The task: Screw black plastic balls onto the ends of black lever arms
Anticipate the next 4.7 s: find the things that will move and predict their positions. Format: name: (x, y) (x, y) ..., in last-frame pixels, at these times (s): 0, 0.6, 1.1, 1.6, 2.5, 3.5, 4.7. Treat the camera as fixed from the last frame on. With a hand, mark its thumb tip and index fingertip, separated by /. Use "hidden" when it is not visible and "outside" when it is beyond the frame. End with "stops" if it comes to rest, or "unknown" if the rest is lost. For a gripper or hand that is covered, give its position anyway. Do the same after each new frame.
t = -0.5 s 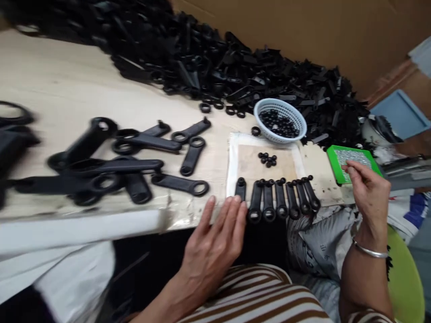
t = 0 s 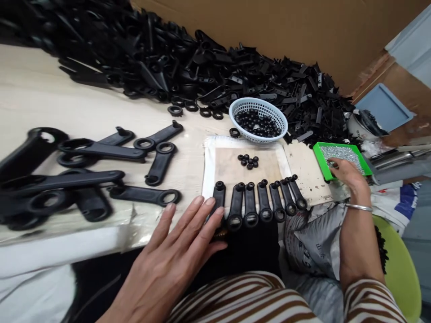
handful of small silver screws: hidden hidden hidden hidden (275, 216) (279, 228) (276, 221)
left hand: (219, 237)/(225, 209) (263, 252)/(273, 250) (290, 255)/(302, 253) (280, 221)/(299, 225) (265, 195)/(286, 199) (271, 199)/(298, 212) (265, 194)/(290, 202)
right hand: (331, 168)/(327, 162) (335, 165)/(334, 164) (333, 164)/(332, 164) (332, 173)/(331, 170) (290, 215)/(277, 209) (294, 221)/(282, 217) (303, 182)/(299, 178)

